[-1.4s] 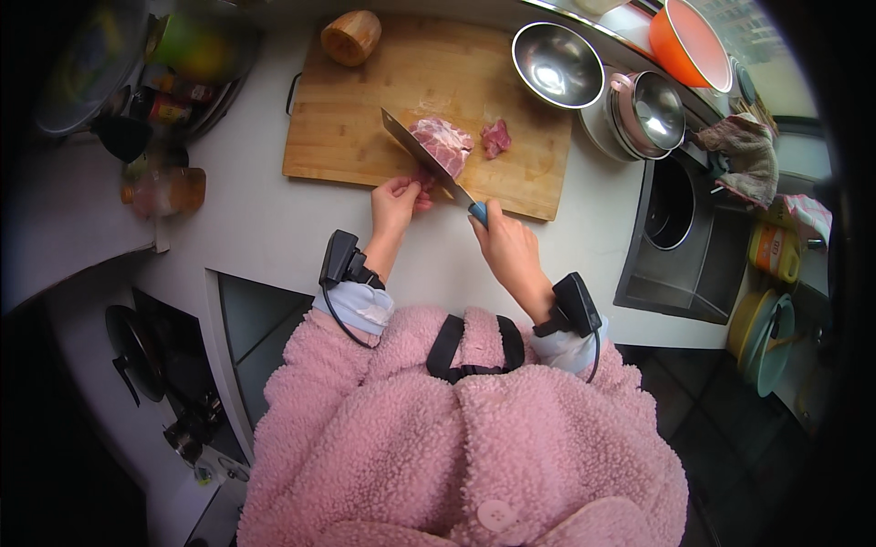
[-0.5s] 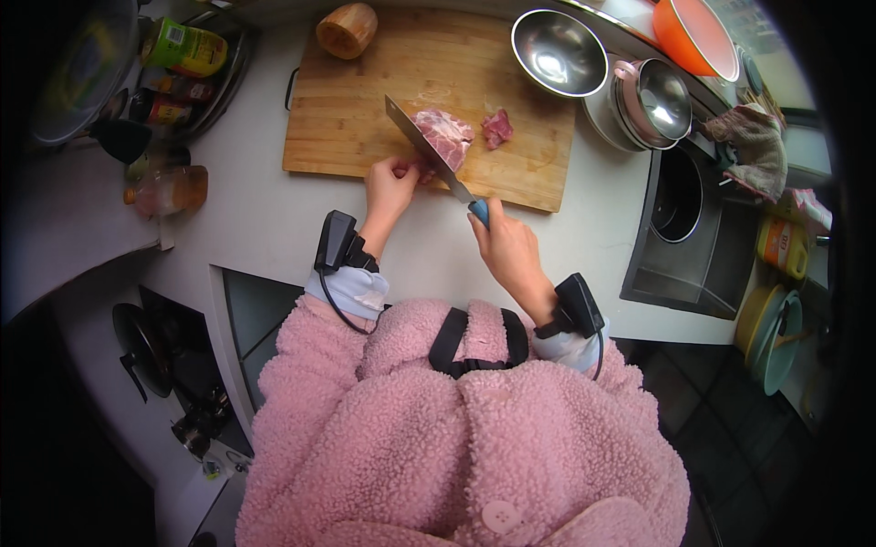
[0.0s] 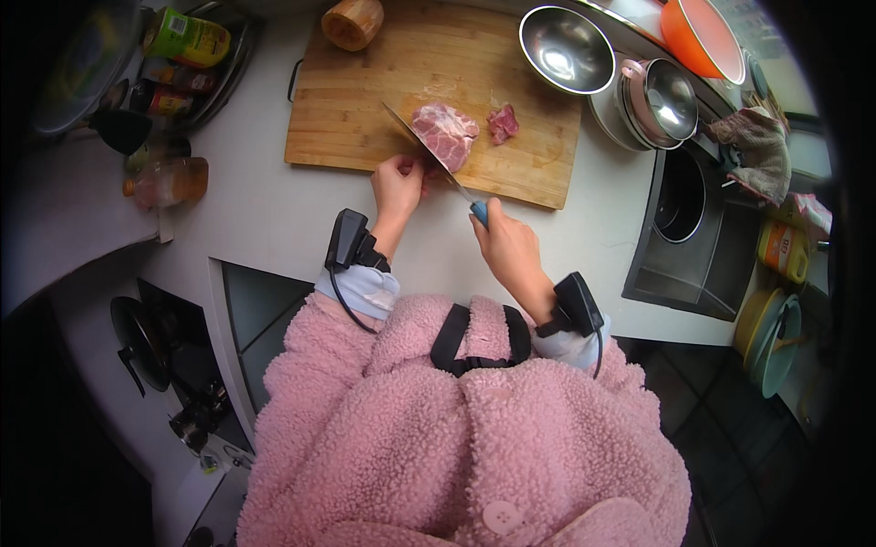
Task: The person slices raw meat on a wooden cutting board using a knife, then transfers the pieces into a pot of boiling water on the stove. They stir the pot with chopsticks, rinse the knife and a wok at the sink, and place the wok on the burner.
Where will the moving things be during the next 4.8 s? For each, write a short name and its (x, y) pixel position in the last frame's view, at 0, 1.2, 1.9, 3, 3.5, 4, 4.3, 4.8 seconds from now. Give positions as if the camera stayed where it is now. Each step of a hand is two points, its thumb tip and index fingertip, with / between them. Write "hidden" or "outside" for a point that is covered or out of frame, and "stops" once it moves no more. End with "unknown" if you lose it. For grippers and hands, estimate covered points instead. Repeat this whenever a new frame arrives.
cleaver with blue handle: (433, 157) (432, 168) (443, 167) (581, 198) (580, 240) (656, 271) (689, 309) (698, 292)
large chunk of raw meat: (445, 134) (445, 134) (445, 134) (444, 140) (420, 119) (609, 195) (666, 201) (656, 195)
left hand: (419, 158)/(419, 167) (414, 166)/(415, 170) (388, 164)/(392, 160) (458, 115)/(446, 94) (425, 121)/(418, 102) (612, 187)/(610, 176) (671, 204)/(660, 184) (666, 221)/(658, 192)
right hand: (476, 222)/(495, 223) (477, 217)/(496, 211) (498, 225)/(517, 220) (583, 266)/(589, 266) (568, 306)/(573, 308) (633, 322)/(634, 323) (664, 346)/(658, 351) (678, 331)/(673, 338)

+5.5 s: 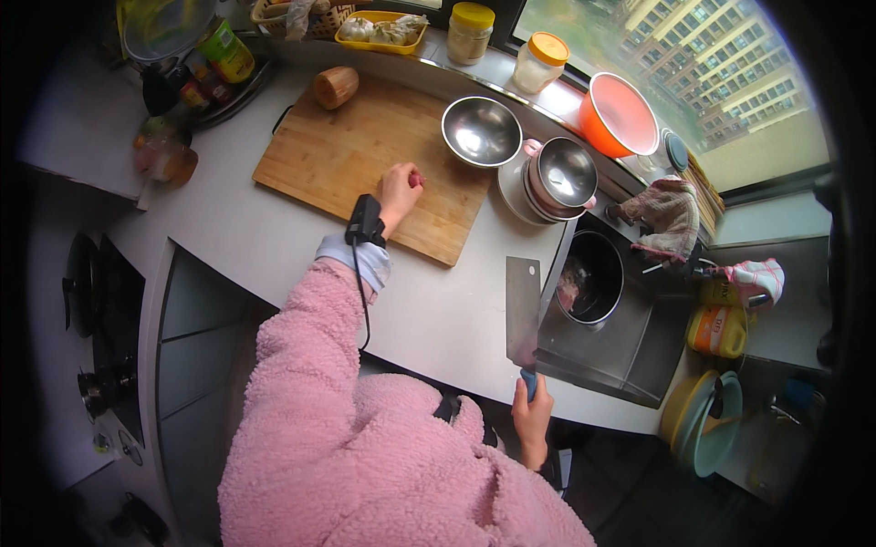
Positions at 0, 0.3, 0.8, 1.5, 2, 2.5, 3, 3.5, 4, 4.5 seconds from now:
cleaver with blue handle: (523, 321) (497, 304) (453, 217) (454, 184) (444, 188) stops
small slices of raw meat: (415, 179) (403, 183) (359, 203) (357, 242) (343, 282) (263, 313) (425, 308) (541, 320) (573, 330) (622, 377)
left hand: (416, 185)/(416, 175) (399, 175)/(404, 174) (362, 183)/(375, 190) (392, 214)/(400, 218) (371, 251)/(380, 249) (287, 291)/(302, 263) (413, 267)/(429, 261) (523, 274)/(525, 269) (542, 302)/(542, 286) (602, 341)/(599, 326)
right hand: (522, 380)/(523, 384) (495, 367)/(501, 369) (471, 273)/(482, 260) (472, 237)/(480, 222) (390, 236)/(380, 236) (312, 285)/(316, 266) (429, 288)/(432, 266) (690, 368)/(687, 363) unknown

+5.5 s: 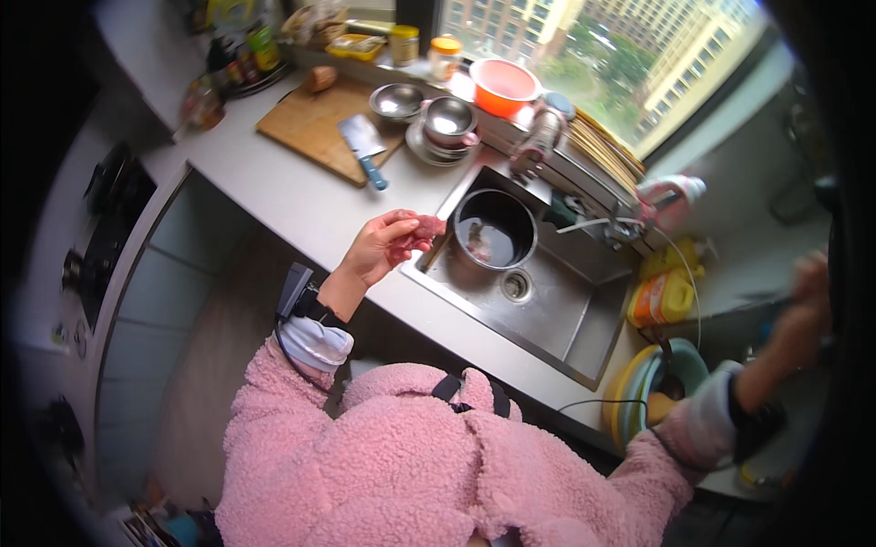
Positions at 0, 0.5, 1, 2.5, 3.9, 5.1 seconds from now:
small slices of raw meat: (424, 230) (178, 293) (105, 309) (58, 286) (67, 269) (72, 267)
pair of metal chopsticks: (352, 288) (184, 261) (130, 280) (74, 258) (74, 261) (77, 244)
left hand: (411, 220)/(423, 217) (175, 278)/(189, 272) (104, 305)/(112, 301) (59, 290)/(63, 287) (58, 287)/(61, 288) (69, 332)/(73, 330)
right hand: (774, 221)/(762, 195) (186, 265)/(171, 243) (108, 303)/(108, 298) (68, 257)/(74, 255) (69, 261)/(72, 260) (71, 248)/(76, 246)

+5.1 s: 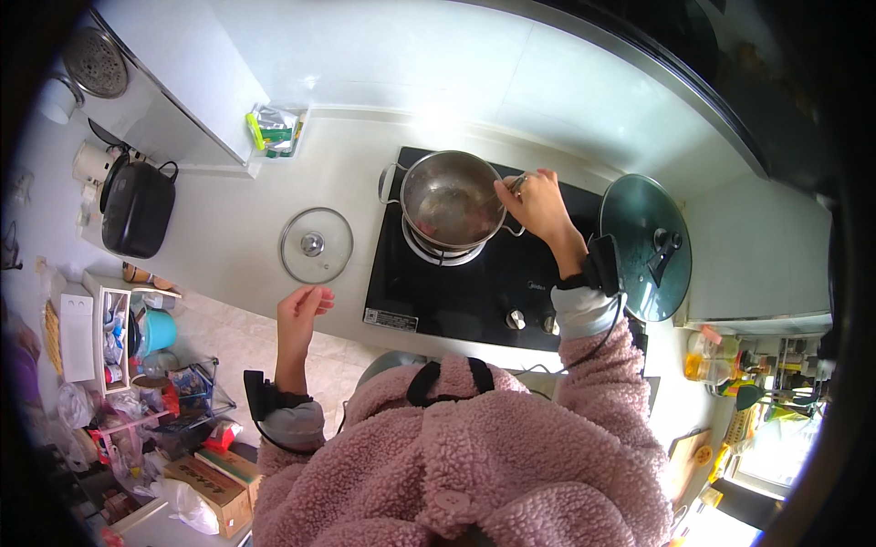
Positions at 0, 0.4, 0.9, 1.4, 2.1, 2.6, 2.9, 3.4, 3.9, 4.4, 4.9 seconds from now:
small slices of raw meat: (456, 219) (441, 197) (439, 204) (448, 202) (444, 205) (437, 219) (433, 201) (445, 189) (438, 203) (456, 212) (452, 200)
pair of metal chopsticks: (505, 193) (493, 169) (469, 184) (477, 174) (479, 195) (489, 192) (498, 206) (473, 190) (481, 187) (480, 189) (497, 182)
right hand: (495, 187)/(501, 194) (494, 164)/(501, 169) (467, 176)/(471, 186) (476, 168)/(483, 177) (486, 181)/(492, 200) (492, 179)/(498, 189) (490, 194)/(498, 209) (469, 181)/(472, 189) (475, 179)/(477, 186) (479, 182)/(484, 188) (497, 175)/(500, 182)

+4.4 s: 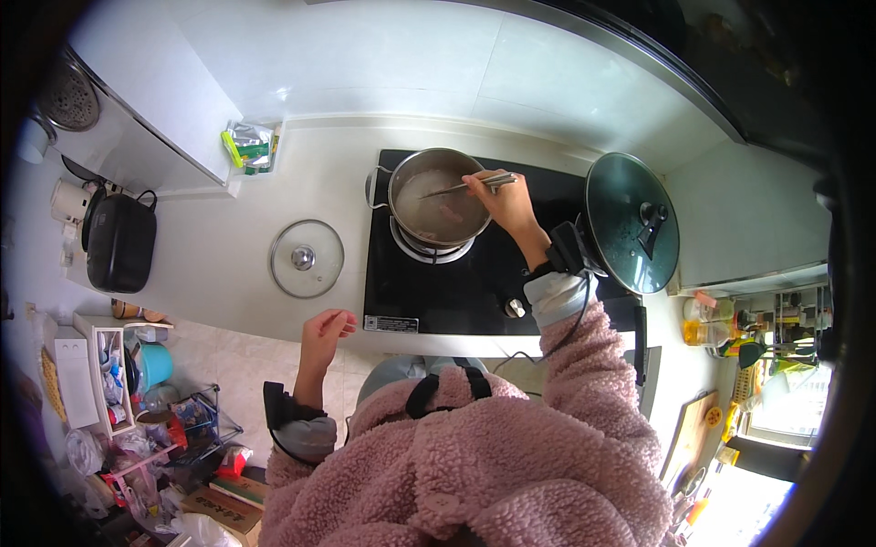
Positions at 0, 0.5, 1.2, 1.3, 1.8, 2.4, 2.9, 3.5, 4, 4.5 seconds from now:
pair of metal chopsticks: (468, 185) (483, 176) (490, 186) (536, 239) (671, 463) (627, 514) (631, 501) (639, 492) stops
right hand: (466, 177)/(471, 183) (482, 169)/(485, 175) (490, 197)/(483, 198) (491, 195)/(493, 205) (678, 469)/(678, 466) (617, 513)/(625, 509) (625, 507)/(633, 503) outside outside outside

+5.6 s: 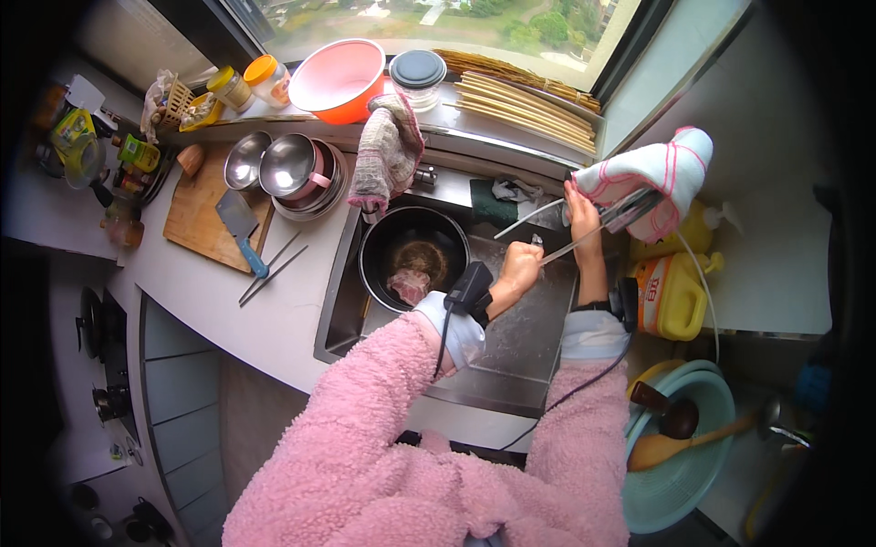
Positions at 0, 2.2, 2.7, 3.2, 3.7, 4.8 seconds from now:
cleaver with blue handle: (239, 224) (239, 224) (239, 224) (238, 220) (278, 285) (517, 285)
gray dishcloth with pink trim: (386, 152) (338, 282) (374, 139) (387, 166) stops
left hand: (534, 259)/(532, 268) (341, 252)/(378, 248) (286, 172)/(307, 164) (236, 319)/(245, 320) (269, 314)/(276, 320) (562, 209)/(557, 209)
right hand: (567, 196)/(565, 184) (349, 261)/(344, 243) (490, 110)/(469, 112) (274, 250)/(279, 240) (346, 341)/(342, 317) (506, 338)/(519, 326)

